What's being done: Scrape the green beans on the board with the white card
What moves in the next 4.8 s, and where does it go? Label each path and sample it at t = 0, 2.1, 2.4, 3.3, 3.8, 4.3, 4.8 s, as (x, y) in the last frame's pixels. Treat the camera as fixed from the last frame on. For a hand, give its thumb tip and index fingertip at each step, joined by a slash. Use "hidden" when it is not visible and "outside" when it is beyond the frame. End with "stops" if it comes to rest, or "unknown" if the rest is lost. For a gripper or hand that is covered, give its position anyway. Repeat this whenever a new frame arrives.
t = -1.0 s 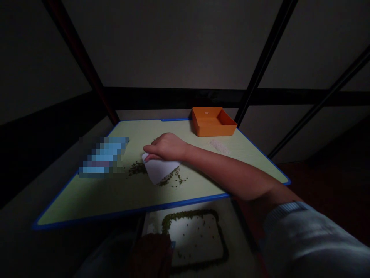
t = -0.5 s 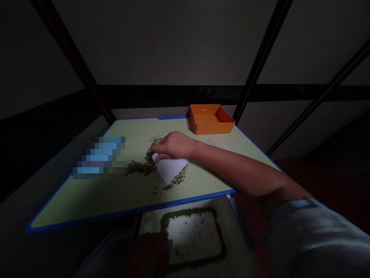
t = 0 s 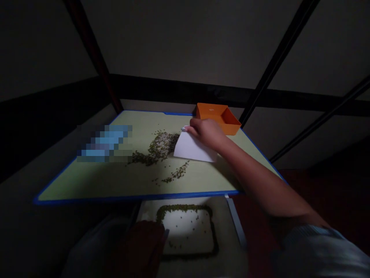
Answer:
white card: (194, 149) (200, 162) (202, 160) (204, 159) (204, 155) (205, 153) (204, 156)
white plastic tray: hidden (191, 239) (194, 240) (191, 241) (193, 241) (196, 240) (199, 237)
right hand: (183, 128)/(191, 131) (187, 143)/(193, 148) (188, 142)/(196, 147) (188, 140)/(198, 145) (193, 136)/(198, 142) (196, 133)/(200, 137) (193, 141)/(204, 143)

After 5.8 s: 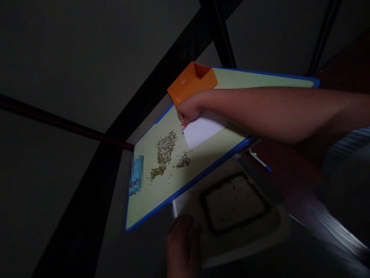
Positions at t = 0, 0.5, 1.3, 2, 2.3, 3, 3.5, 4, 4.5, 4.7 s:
white card: (203, 132) (205, 134) (209, 146) (209, 146) (205, 132) (204, 130) (205, 137) (210, 145) (209, 146) (206, 148)
white plastic tray: (233, 205) (233, 204) (233, 204) (233, 204) (229, 206) (224, 213) (225, 213) (227, 210) stops
left hand: (195, 224)/(199, 233) (195, 223)/(199, 234) (195, 222)/(200, 233) (196, 224)/(200, 234) (195, 226)/(200, 229) (193, 229)/(197, 225) (193, 228)/(196, 223) (195, 227)/(196, 218) stops
right hand: (183, 130)/(189, 123) (184, 133)/(191, 127) (186, 151)/(191, 145) (184, 153)/(189, 145) (181, 135)/(190, 128) (182, 131)/(190, 125) (182, 137)/(190, 131) (186, 149)/(193, 140) (185, 150)/(192, 140) (182, 156)/(189, 142)

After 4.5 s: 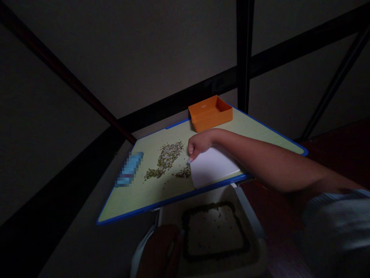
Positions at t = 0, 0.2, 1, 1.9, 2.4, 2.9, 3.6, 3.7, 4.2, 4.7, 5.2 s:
white card: (212, 168) (210, 169) (207, 169) (210, 146) (212, 147) (214, 147) (209, 150) stops
left hand: (178, 241)/(178, 231) (178, 240)/(179, 232) (178, 243)/(174, 233) (173, 245)/(169, 232) (174, 246)/(169, 232) (179, 241)/(179, 235) stops
right hand: (190, 163)/(199, 157) (187, 167)/(197, 157) (185, 163)/(196, 156) (193, 136)/(201, 136) (195, 138)/(202, 137) (195, 139)/(204, 137) (192, 141)/(201, 139) (192, 142)/(201, 140) (193, 140)/(201, 139) (193, 141)/(200, 140) (193, 143)/(202, 140)

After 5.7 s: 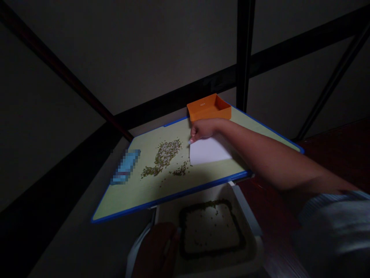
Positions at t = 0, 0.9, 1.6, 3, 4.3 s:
white card: (210, 151) (205, 154) (204, 159) (207, 160) (203, 160)
right hand: (190, 144)/(200, 141) (186, 146)/(196, 143) (185, 150)/(194, 146) (186, 153)/(195, 150) (183, 152)/(193, 149)

